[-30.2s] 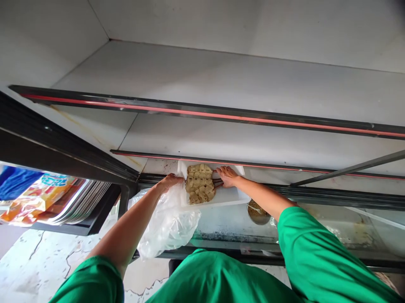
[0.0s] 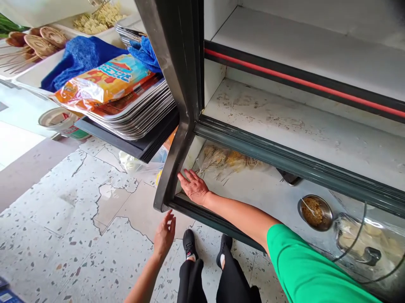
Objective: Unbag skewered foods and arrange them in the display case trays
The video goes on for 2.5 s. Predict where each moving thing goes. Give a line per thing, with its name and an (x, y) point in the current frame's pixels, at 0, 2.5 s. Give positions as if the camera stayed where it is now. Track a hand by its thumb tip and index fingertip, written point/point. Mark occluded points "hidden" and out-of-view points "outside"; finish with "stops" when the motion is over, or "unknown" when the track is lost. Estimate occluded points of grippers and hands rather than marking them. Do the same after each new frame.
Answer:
sliding glass freezer lid: (272, 198) outside
clear bag of skewered food: (214, 158) (221, 248)
left hand: (175, 216)/(172, 210) (227, 288)/(227, 277)

